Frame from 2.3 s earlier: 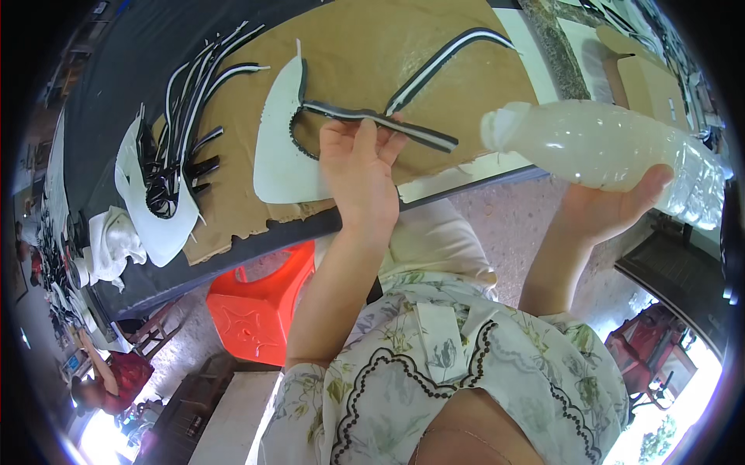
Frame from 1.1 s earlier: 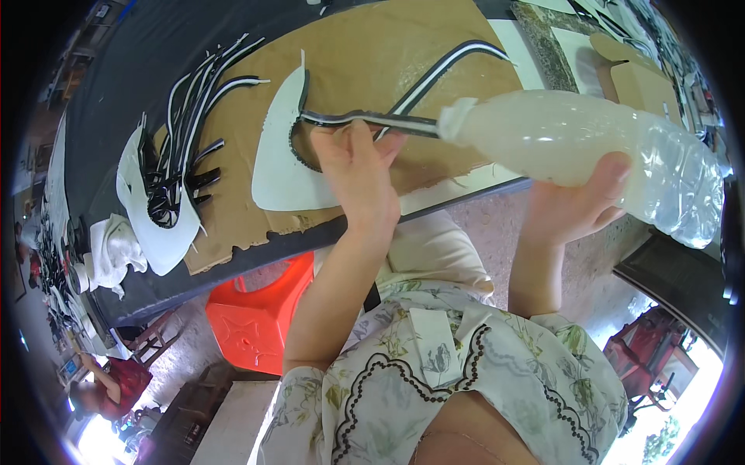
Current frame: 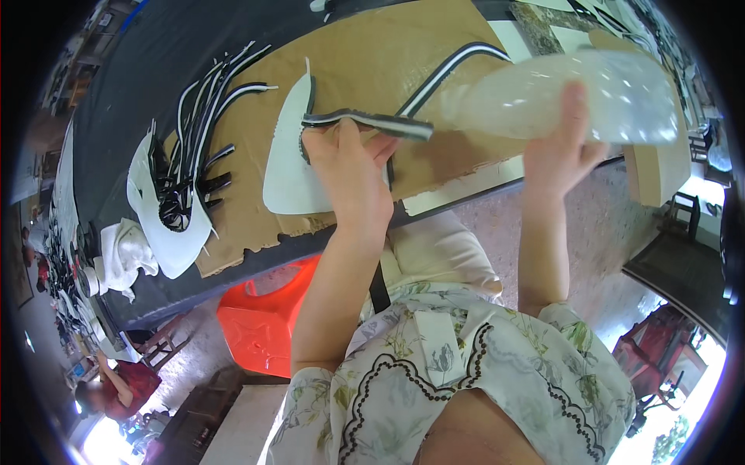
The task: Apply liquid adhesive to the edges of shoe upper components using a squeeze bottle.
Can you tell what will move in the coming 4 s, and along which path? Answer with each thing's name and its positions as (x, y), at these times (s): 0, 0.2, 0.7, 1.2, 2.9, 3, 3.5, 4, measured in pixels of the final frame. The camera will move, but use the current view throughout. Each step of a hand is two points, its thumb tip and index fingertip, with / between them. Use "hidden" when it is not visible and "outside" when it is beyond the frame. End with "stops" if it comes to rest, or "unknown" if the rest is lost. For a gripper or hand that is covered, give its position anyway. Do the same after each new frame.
translucent plastic glue bottle: (565, 99) (570, 107) (592, 114) (552, 79) (542, 5) (579, 27) (453, 56) (474, 122)
left hand: (355, 117)/(345, 114) (356, 114)/(349, 112) (351, 127)/(353, 123) (307, 251)/(266, 235) (315, 268)/(281, 250) stops
right hand: (570, 88)/(577, 74) (597, 103)/(599, 85) (636, 114)/(624, 93) (569, 72)/(568, 65) outside (551, 4)/(586, 3) (424, 79)/(453, 40) (398, 159)/(428, 113)

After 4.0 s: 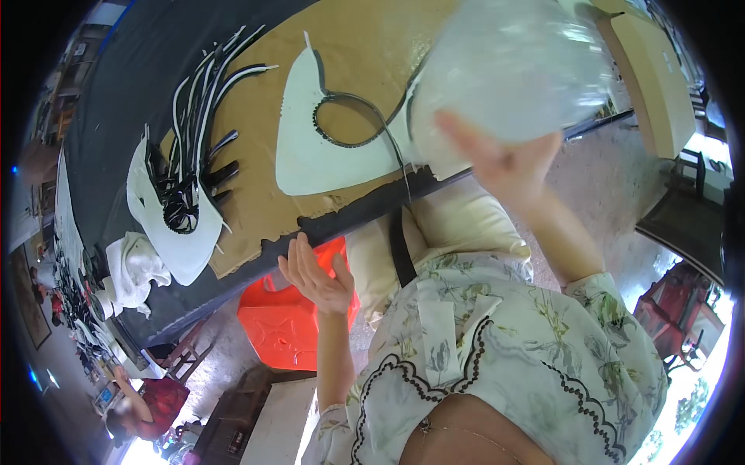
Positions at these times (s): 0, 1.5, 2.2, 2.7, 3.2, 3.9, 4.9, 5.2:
translucent plastic glue bottle: (512, 72) (518, 79) (523, 69) (532, 76) (545, 73) (546, 64) outside (595, 24)
white shoe upper with striped straps: (299, 153) (303, 112) hidden hidden hidden hidden hidden hidden
crumpled white cloth: (135, 271) (135, 271) (135, 271) (135, 271) (141, 258) (69, 290) (140, 9) outside
left hand: (336, 251)/(302, 239) (287, 125)/(263, 76) unknown
right hand: (434, 116)/(464, 64) (540, 51)/(512, 46) (550, 48)/(518, 41) (559, 52)/(524, 44) (572, 50)/(543, 44) (568, 45)/(542, 41) unknown

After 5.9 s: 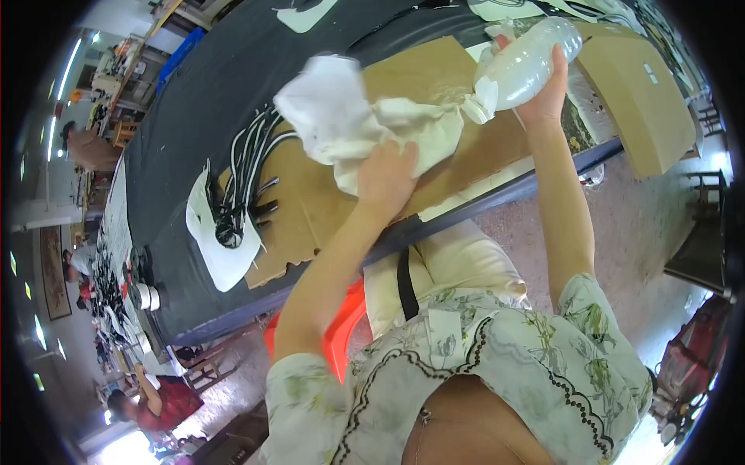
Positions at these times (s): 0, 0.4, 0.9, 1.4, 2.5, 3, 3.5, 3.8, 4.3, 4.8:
translucent plastic glue bottle: (524, 67) (532, 71) (530, 67) (529, 85) (496, 96) (502, 102) (559, 107) (575, 115) (491, 50) (550, 83)
white shoe upper with striped straps: (213, 250) (213, 250) (213, 250) (213, 250) (213, 250) (214, 245) (283, 222) (347, 204) (338, 195) (339, 204)
crumpled white cloth: (367, 126) (390, 91) (360, 162) outside (135, 264) (165, 239) stops
left hand: (418, 172)/(408, 152) (392, 78)/(380, 74) (379, 159)/(371, 143) (497, 41)/(488, 22) (147, 252)/(120, 265) (231, 251)/(210, 252) unknown
right hand: (556, 48)/(523, 35) (560, 51)/(527, 35) (563, 41)/(514, 30) (552, 44)/(514, 35) (511, 61)/(471, 64) (521, 66)/(489, 62) (589, 81)/(548, 67) (609, 96)/(570, 80) (489, 39)/(500, 24) (574, 52)/(541, 48)

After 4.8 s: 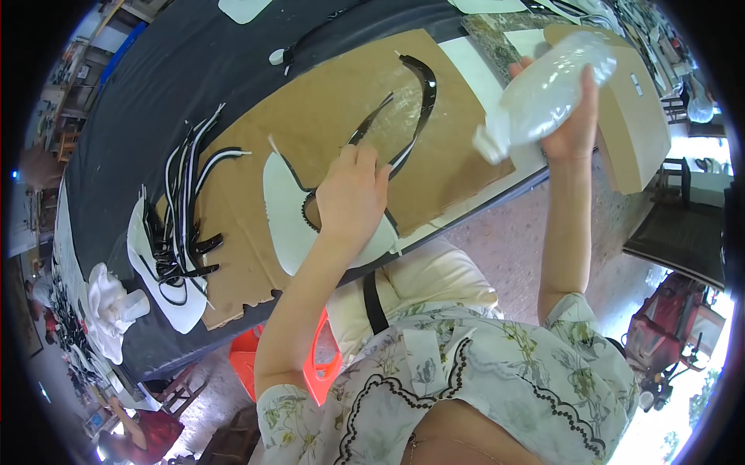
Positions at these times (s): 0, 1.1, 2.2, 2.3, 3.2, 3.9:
translucent plastic glue bottle: (547, 95) (461, 86) (456, 88) (466, 85) (392, 108) (492, 18)
white shoe upper with striped straps: (291, 232) (285, 227) (297, 246) (296, 248) (292, 243) (293, 236)
left hand: (385, 172)/(373, 166) (412, 101)/(395, 81) (381, 223)/(363, 190) (378, 224)/(349, 185) (379, 226)/(335, 186) (382, 224)/(337, 186)
right hand: (585, 69)/(541, 53) (491, 42)/(441, 54) (411, 138)/(423, 91) (417, 127)/(431, 88) (384, 126)/(410, 51) (459, 20)/outside

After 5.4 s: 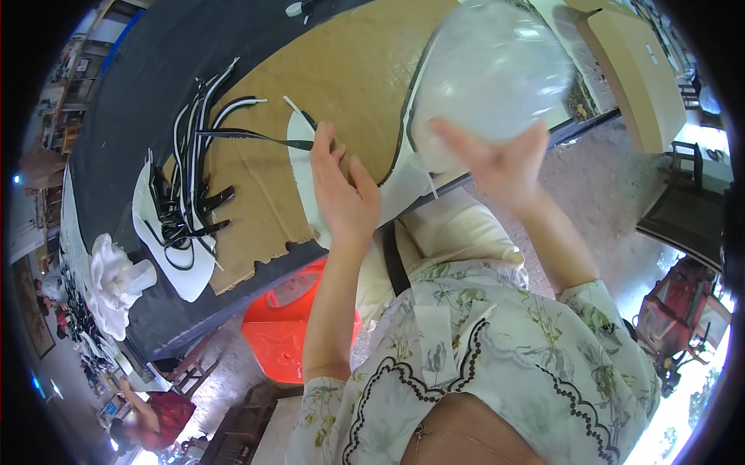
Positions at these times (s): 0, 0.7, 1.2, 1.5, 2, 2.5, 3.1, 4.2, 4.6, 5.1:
translucent plastic glue bottle: (491, 81) (553, 64) (453, 118) (456, 60) (407, 21) (401, 59) (426, 61) (386, 25) (431, 33) (455, 16)
white shoe upper with striped straps: (310, 192) (350, 202) (369, 207) (347, 207) (337, 201) (334, 200) (356, 216) (337, 220) (345, 218) (334, 213)
left hand: (352, 160)/(329, 127) (337, 161)/(324, 147) (343, 139)/(342, 133) (325, 158)/(314, 151) (319, 145)/(293, 124) (305, 115)/(295, 107) (332, 159)/(327, 146) (288, 155)/(287, 139) (285, 146)/(282, 130) (281, 136)/(278, 121)
right hand: (428, 130)/(470, 70) (538, 67)/(543, 40) (474, 42)/(419, 63) outside/(411, 19) outside (409, 11)/(391, 23) outside/(387, 20) outside (446, 7)/outside outside

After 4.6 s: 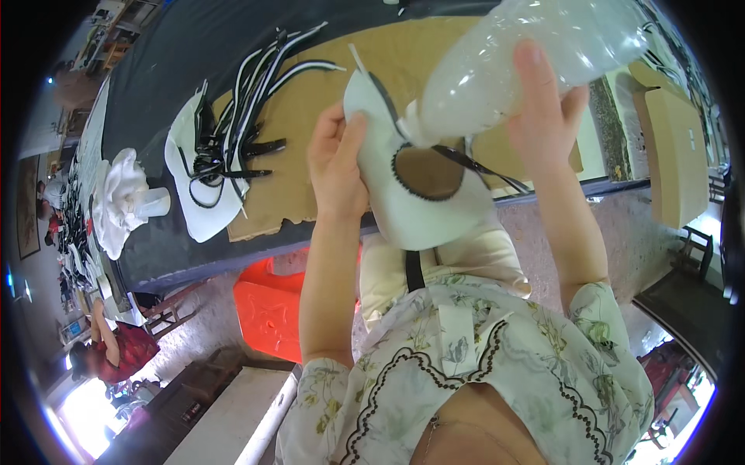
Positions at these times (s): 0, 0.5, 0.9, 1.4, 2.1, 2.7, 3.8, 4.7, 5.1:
translucent plastic glue bottle: (518, 60) (541, 53) (534, 86) (470, 137) (478, 40) (486, 51) (531, 112) (510, 91) (507, 73)
white shoe upper with striped straps: (392, 198) (384, 191) (362, 179) (358, 155) (338, 107) (325, 87) (325, 74) (331, 85) (331, 84)
left hand: (358, 115)/(357, 100) (357, 104)/(357, 90) (342, 88)/(344, 74) (338, 97)/(328, 97) (395, 113)/(392, 103) (387, 115)/(369, 87) (366, 88)/(357, 66) (405, 106)/(408, 108) (395, 105)/(399, 101)
right hand: (540, 45)/(544, 27) (584, 24)/(574, 16) (559, 21)/(518, 21) (474, 65)/(431, 86) outside (490, 24)/(502, 5) (561, 69)/(518, 64) (535, 39)/(496, 41) (531, 29)/(530, 15)

